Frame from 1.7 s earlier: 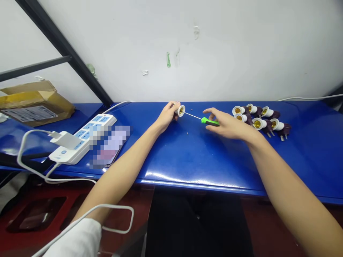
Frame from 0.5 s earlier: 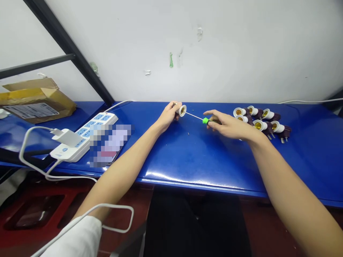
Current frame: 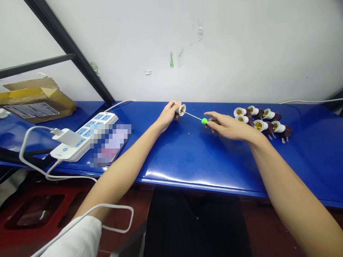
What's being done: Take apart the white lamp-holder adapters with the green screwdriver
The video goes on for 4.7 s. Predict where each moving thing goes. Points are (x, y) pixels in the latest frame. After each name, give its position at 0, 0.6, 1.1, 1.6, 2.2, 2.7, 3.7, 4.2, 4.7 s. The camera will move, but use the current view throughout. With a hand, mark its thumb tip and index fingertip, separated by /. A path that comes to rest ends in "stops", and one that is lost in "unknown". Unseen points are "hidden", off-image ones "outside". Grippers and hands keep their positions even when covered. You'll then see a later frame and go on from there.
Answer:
green and black screwdriver: (204, 121) (205, 122) (216, 115) (218, 121) (216, 120) (218, 104) (212, 106) (212, 108) (213, 109)
white lamp-holder shell: (182, 110) (183, 111) (179, 109) (181, 112) (181, 112) (184, 110) (196, 116) (199, 118) (201, 118)
dark maroon plug base: (176, 114) (179, 114) (173, 107) (175, 107) (175, 107) (178, 114) (186, 116) (183, 114) hidden
brass threaded socket insert: (183, 110) (184, 111) (180, 109) hidden hidden (185, 110) (197, 116) (199, 118) (201, 117)
left hand: (183, 102)/(180, 107) (183, 103)/(181, 108) (177, 102)/(176, 106) (181, 107)/(177, 109) (181, 107)/(178, 109) (186, 101)/(183, 110) (191, 104)/(191, 113) (186, 116)/(187, 112) (199, 125)/(201, 120)
right hand: (206, 124)/(202, 116) (206, 128)/(201, 115) (216, 121)/(212, 110) (222, 126)/(216, 116) (218, 123)/(215, 116) (205, 112)/(214, 110) (196, 117)/(208, 112) (201, 119)/(209, 114) (202, 119)/(209, 115)

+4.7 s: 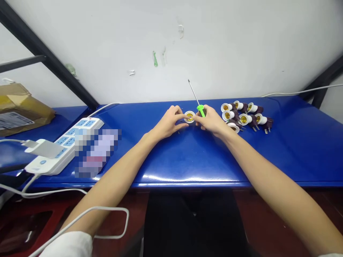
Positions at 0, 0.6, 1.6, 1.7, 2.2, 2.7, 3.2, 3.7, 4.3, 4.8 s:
green and black screwdriver: (200, 108) (197, 109) (197, 107) (197, 106) (196, 116) (198, 112) (198, 113) (195, 119) (197, 116) (197, 116)
white lamp-holder shell: (189, 117) (188, 119) (186, 120) (186, 119) (189, 123) (185, 115) (162, 111) hidden hidden hidden
brass threaded socket insert: (189, 116) (188, 118) (186, 121) (186, 121) (188, 129) stops
left hand: (188, 125)/(190, 120) (188, 124)/(189, 122) (185, 118)/(187, 115) (184, 119)/(188, 114) (184, 128)/(188, 121) (181, 114)/(182, 109) (157, 111)/(158, 107) (176, 121)/(175, 114) (176, 119)/(176, 116) (173, 114)/(174, 115)
right hand: (190, 118)/(197, 113) (189, 120)/(195, 115) (186, 119)/(194, 113) (186, 120)/(194, 113) (189, 130)/(196, 122) (185, 117)/(194, 118) (187, 122)/(192, 120) (188, 130)/(190, 125) (188, 125)/(191, 123) (188, 125)/(192, 123)

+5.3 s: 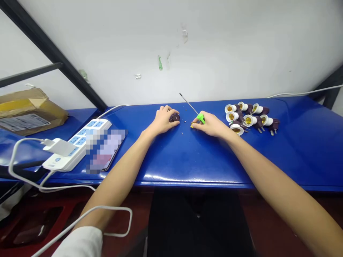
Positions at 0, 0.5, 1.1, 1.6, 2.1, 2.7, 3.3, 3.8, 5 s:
green and black screwdriver: (200, 117) (200, 117) (200, 115) (200, 114) (201, 113) (202, 112) (204, 111) (204, 109) (204, 107)
brass threaded socket insert: (192, 126) (193, 125) (193, 122) (191, 121) (174, 111) (183, 103) (183, 103) (183, 102) hidden
left hand: (178, 121)/(179, 115) (170, 120)/(174, 111) (179, 117)/(182, 110) (192, 127)/(192, 122) (175, 115)/(176, 109) (185, 122)/(186, 120) (179, 110)/(179, 110) (184, 99)/(179, 102) (185, 121)/(182, 122)
right hand: (192, 125)/(196, 123) (193, 126)/(195, 123) (192, 124)/(196, 121) (190, 123)/(195, 120) (191, 120)/(195, 119) (194, 119)/(197, 118) (195, 116)/(199, 116) (196, 113)/(201, 113) (196, 113)/(202, 112)

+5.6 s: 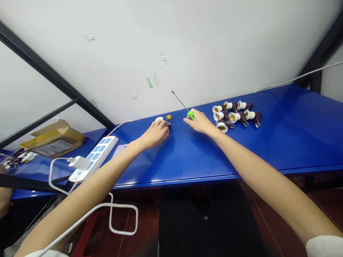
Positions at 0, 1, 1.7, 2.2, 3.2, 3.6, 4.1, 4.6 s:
green and black screwdriver: (190, 114) (191, 115) (190, 115) (190, 115) (190, 114) (212, 99) (222, 112) (196, 104)
dark maroon plug base: (168, 126) (168, 126) (168, 126) (168, 126) (160, 124) stops
white and maroon lamp-holder adapter: (222, 126) (222, 126) (222, 126) (222, 126) (222, 126) (222, 126) (219, 125) (183, 116)
left hand: (168, 134)/(167, 135) (176, 141)/(177, 142) (176, 138)/(178, 139) (157, 126)/(157, 126) (163, 126)/(161, 123) (190, 118)/(190, 115) (191, 121)/(193, 119) (177, 113)/(181, 113)
right hand: (184, 119)/(189, 119) (185, 120)/(190, 119) (185, 120)/(190, 119) (185, 121)/(189, 120) (184, 119)/(189, 119) (204, 110)/(209, 108) (218, 124)/(221, 119) (179, 116)/(195, 109)

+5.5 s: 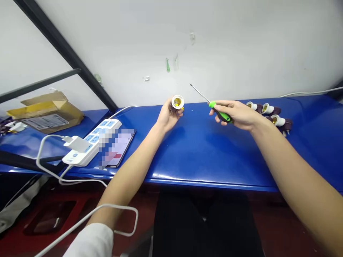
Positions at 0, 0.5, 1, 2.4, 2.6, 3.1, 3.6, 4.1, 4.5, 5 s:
green and black screwdriver: (212, 105) (209, 109) (207, 111) (206, 109) (205, 110) (209, 114) (208, 112) (208, 113) (208, 114) (209, 117)
white and maroon lamp-holder adapter: (176, 104) (176, 105) (179, 107) (180, 106) (179, 106) (182, 107) (182, 108) stops
left hand: (175, 96)/(177, 102) (175, 96)/(178, 103) (177, 99)/(183, 104) (181, 98)/(180, 104) (180, 98)/(178, 102) (184, 102)/(182, 103) (183, 100)/(181, 106) (183, 100)/(181, 105) (185, 101)/(181, 105) (184, 104)/(183, 108)
right hand: (209, 108)/(211, 110) (208, 111)/(207, 111) (206, 115)/(205, 113) (212, 115)/(209, 111) (209, 115)/(205, 113) (208, 109)/(212, 123) (208, 117)/(207, 115) (208, 116)/(209, 117) (209, 118)/(210, 115) (209, 121)/(211, 121)

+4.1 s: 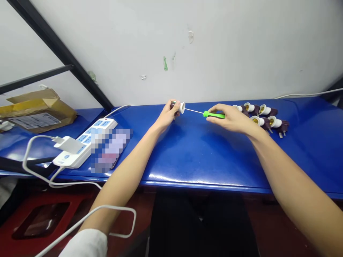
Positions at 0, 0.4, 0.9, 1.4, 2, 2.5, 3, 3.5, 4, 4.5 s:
white and maroon lamp-holder adapter: (180, 107) (180, 108) (181, 109) (181, 109) (182, 108) (182, 109) (181, 109) (176, 106) (170, 105) (174, 107)
left hand: (181, 100)/(179, 105) (182, 101)/(179, 106) (181, 104)/(181, 108) (182, 103)/(182, 107) (182, 103)/(181, 107) (182, 103)/(181, 106) (181, 102)/(178, 105) (173, 98)/(174, 105) (168, 99)/(168, 107) (173, 98)/(174, 106)
right hand: (206, 117)/(207, 118) (207, 119)/(207, 116) (207, 122)/(208, 122) (209, 118)/(212, 126) (208, 123)/(209, 120) (209, 122)/(209, 118) (209, 121)/(210, 122) (207, 117)/(206, 111) (210, 108)/(205, 108) (209, 110)/(204, 110)

